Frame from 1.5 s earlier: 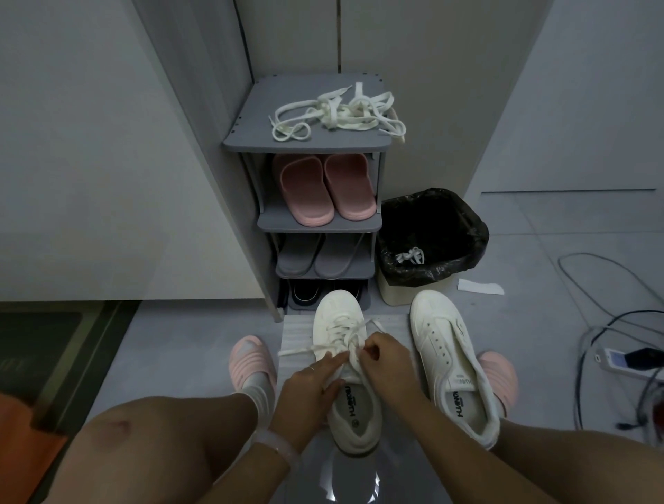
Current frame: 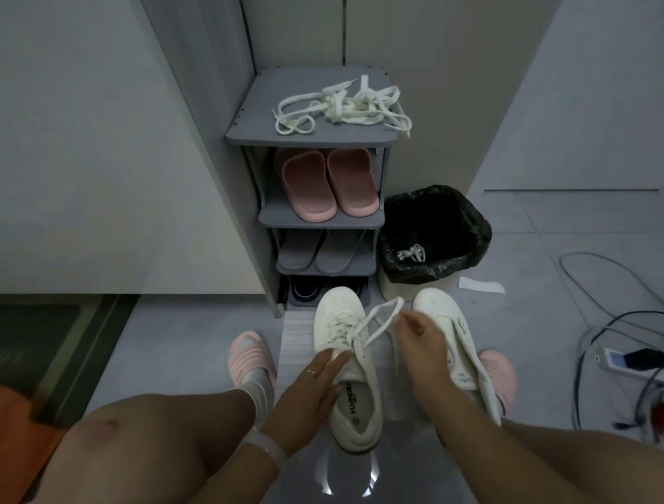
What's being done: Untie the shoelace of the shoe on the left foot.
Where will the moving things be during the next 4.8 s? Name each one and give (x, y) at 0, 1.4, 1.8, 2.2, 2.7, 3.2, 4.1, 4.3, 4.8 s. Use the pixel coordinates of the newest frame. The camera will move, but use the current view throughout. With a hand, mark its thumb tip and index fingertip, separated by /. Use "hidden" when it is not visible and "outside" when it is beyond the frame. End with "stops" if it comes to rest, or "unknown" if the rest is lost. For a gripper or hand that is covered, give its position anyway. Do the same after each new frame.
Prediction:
white shoelace: (363, 326) (360, 333) (362, 337) (362, 336) (364, 336) (363, 337) (352, 335) stops
left hand: (344, 380)/(348, 347) (342, 343)/(343, 351) (340, 335)/(335, 345) (331, 336)/(327, 338) (339, 322)/(337, 329) (341, 346)/(342, 349) (340, 337)/(333, 342) (324, 323)/(323, 335) (325, 319)/(326, 326)
right hand: (397, 315)/(393, 314) (353, 366)/(358, 350) (361, 365)/(365, 348) (386, 368)/(384, 344) (375, 369)/(377, 334) (356, 356)/(368, 337) stops

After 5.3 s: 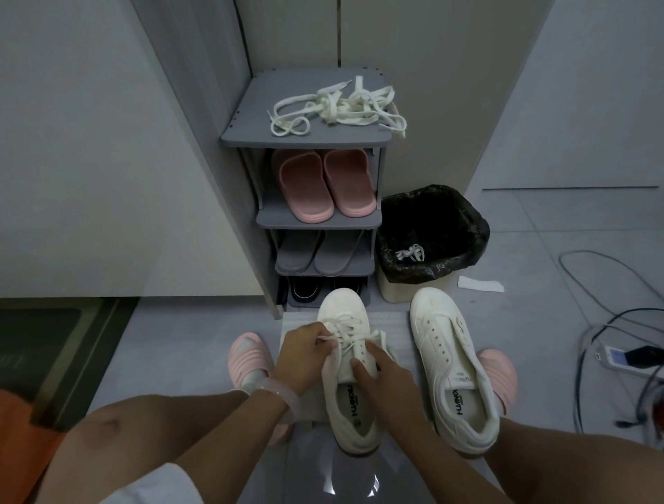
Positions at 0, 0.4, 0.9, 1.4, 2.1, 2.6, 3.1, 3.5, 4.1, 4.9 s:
white shoelace: (345, 336) (338, 330) (338, 331) (342, 333) (354, 332) (349, 331) (352, 333) (370, 324) (371, 320) (354, 330)
left hand: (333, 336)/(329, 340) (310, 326)/(298, 307) (350, 360)/(337, 350) (347, 363)/(347, 330) (350, 367)/(347, 338) (346, 366)/(348, 339) (347, 364)/(351, 338) (348, 363)/(351, 337) (349, 363)/(351, 336) (348, 333)/(347, 334)
right hand: (353, 356)/(364, 334) (373, 332)/(365, 314) (354, 336)/(356, 330) (350, 330)/(351, 334) (378, 321)/(382, 325) (362, 340)/(361, 338) (365, 332)/(367, 349) (413, 292)/(407, 298) (398, 312)/(389, 315) (359, 363)/(368, 351)

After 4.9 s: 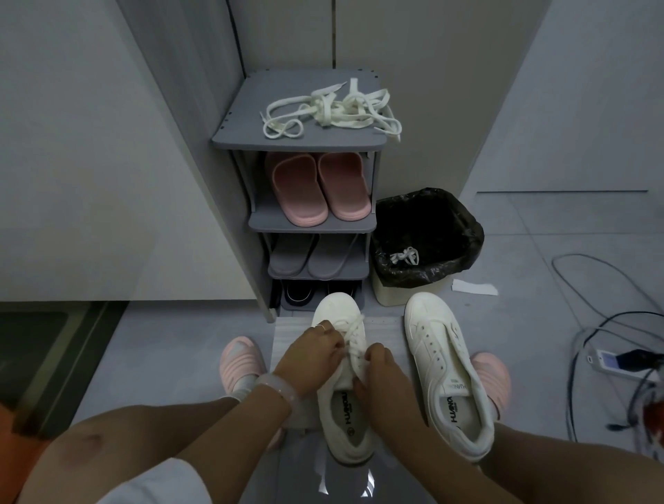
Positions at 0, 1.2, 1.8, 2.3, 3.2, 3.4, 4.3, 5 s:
white shoelace: (348, 336) (338, 338) (343, 340) (330, 326) (331, 334) (322, 322) (337, 332) (336, 332)
left hand: (342, 339)/(341, 340) (302, 335)/(307, 336) (330, 348)/(325, 349) (309, 296)/(302, 301) (330, 345)/(324, 354) (296, 303)/(302, 308) (346, 375)/(342, 337) (351, 378)/(341, 339)
right hand: (353, 370)/(362, 358) (349, 368)/(375, 364) (341, 369)/(366, 364) (343, 368)/(368, 368) (343, 368)/(370, 368) (342, 368)/(369, 370) (344, 312)/(343, 323) (350, 321)/(353, 317)

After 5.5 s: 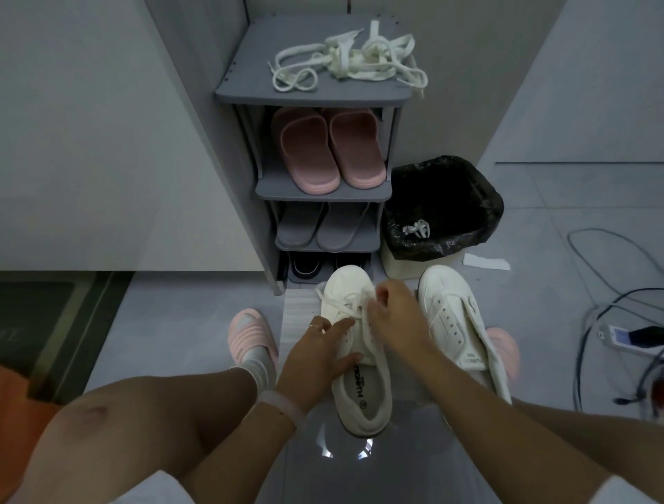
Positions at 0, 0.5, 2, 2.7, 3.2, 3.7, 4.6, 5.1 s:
white shoelace: (353, 303) (363, 296) (365, 298) (379, 295) (374, 294) (375, 295) (357, 303) (353, 303)
left hand: (362, 349)/(353, 311) (359, 350)/(355, 313) (360, 353)/(354, 312) (353, 311)/(349, 306) (353, 306)/(346, 307) (356, 321)/(350, 320) (312, 284)/(318, 285) (306, 279)/(309, 286)
right hand: (368, 295)/(373, 298) (375, 264)/(376, 269) (384, 285)/(383, 290) (379, 320)/(385, 309) (356, 342)/(367, 310) (352, 332)/(365, 309) stops

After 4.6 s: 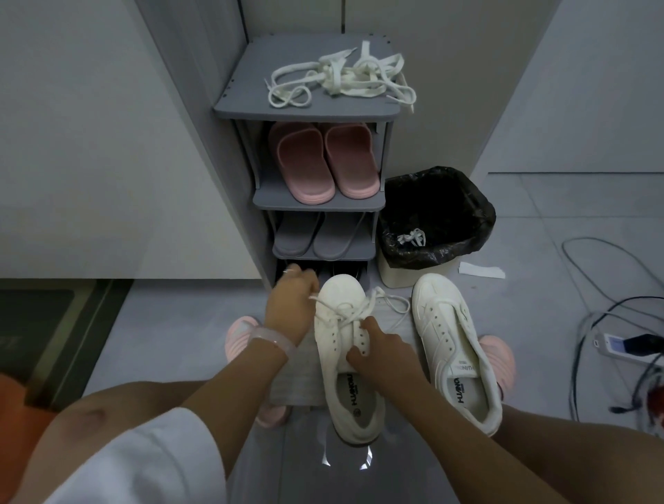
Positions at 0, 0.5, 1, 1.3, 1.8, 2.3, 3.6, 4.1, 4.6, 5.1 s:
left hand: (307, 292)/(312, 293) (301, 287)/(304, 293) (273, 272)/(267, 279) (315, 321)/(304, 328) (284, 282)/(284, 285) (328, 316)/(325, 322) (336, 325)/(329, 328) (343, 338)/(331, 327) (348, 344)/(347, 325) (346, 346)/(346, 321)
right hand: (348, 344)/(360, 316) (347, 344)/(358, 318) (347, 346)/(358, 319) (346, 347)/(358, 321) (347, 346)/(359, 318) (346, 347)/(358, 318) (364, 317)/(359, 323) (356, 312)/(348, 300) (353, 309)/(346, 298) (358, 316)/(361, 316)

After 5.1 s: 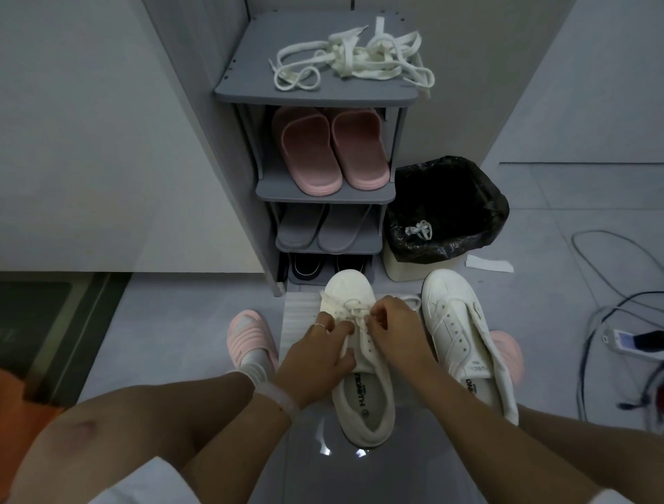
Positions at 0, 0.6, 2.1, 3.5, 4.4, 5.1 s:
white shoelace: (356, 311) (351, 305) (358, 305) (358, 304) (387, 285) (378, 306)
left hand: (354, 345)/(354, 319) (355, 344)/(358, 319) (361, 359)/(354, 314) (360, 358)/(354, 316) (362, 356)/(355, 313) (350, 315)/(348, 318)
right hand: (366, 313)/(370, 313) (365, 283)/(363, 282) (378, 294)/(378, 297) (370, 304)/(372, 313) (429, 238)/(428, 240) (347, 345)/(369, 337)

